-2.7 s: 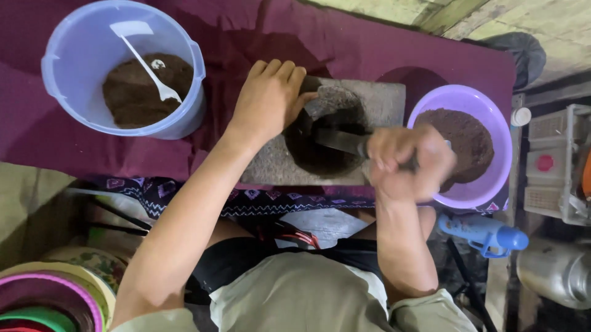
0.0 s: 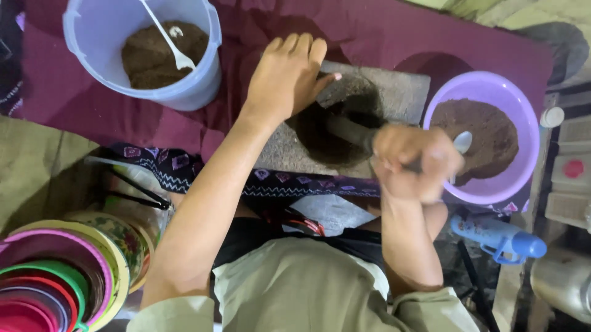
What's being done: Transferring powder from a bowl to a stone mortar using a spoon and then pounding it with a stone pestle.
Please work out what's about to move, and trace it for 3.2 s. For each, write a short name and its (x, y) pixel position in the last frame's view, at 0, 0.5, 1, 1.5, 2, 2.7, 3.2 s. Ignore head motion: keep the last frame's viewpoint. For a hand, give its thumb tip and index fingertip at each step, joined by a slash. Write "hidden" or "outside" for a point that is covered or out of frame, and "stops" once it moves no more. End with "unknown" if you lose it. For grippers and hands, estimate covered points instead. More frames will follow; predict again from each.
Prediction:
dark stone pestle: (371, 141) (361, 138) (369, 147) (369, 131) (358, 121) (389, 144) (404, 145)
right hand: (415, 154)/(407, 163) (402, 154)/(387, 158) (411, 149)/(388, 163) (414, 130)/(387, 144) (408, 122)/(383, 131) (427, 161)/(405, 167) (423, 149)/(408, 165)

